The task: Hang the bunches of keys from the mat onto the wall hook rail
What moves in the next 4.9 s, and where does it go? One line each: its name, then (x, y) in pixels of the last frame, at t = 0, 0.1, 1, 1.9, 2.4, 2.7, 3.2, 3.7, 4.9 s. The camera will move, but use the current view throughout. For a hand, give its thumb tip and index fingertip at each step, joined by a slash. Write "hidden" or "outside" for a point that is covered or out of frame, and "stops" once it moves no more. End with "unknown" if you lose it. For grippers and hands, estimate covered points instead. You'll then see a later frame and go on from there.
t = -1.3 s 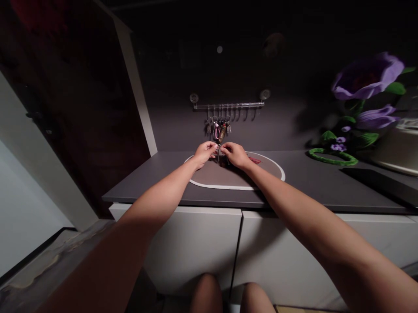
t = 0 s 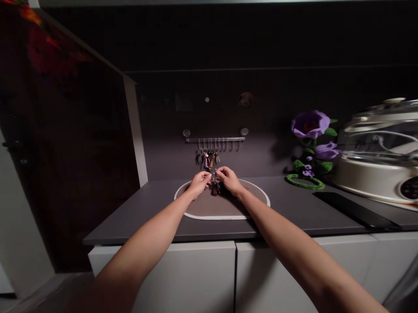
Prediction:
small bunch of metal keys: (214, 177) (215, 175) (220, 156) (221, 157) (220, 159) stops
key bunch with dark brown fob: (214, 190) (214, 190) (214, 190) (214, 190) (214, 190) (214, 190) (214, 190) (215, 187) (209, 181)
left hand: (212, 175)/(212, 177) (211, 176)/(211, 179) (210, 177)/(210, 183) (210, 177)/(210, 183) (210, 177)/(210, 183) (211, 180)/(212, 181) (216, 186)/(215, 182) (216, 190)/(215, 192) (209, 177)/(207, 180)
right hand: (216, 171)/(218, 173) (217, 170)/(219, 172) (220, 148)/(221, 149) (222, 150)/(221, 152) (220, 151)/(220, 154) (219, 154)/(221, 157) (221, 173)/(220, 171) (221, 178)/(218, 177) (218, 177)/(216, 177)

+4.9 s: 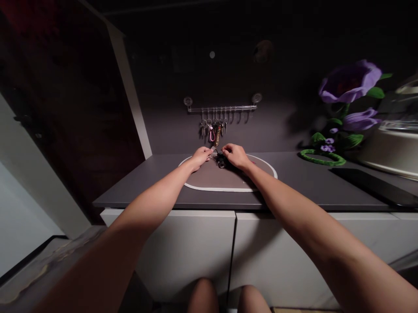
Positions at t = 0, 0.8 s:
left hand: (214, 150)/(211, 154) (208, 141)/(209, 141)

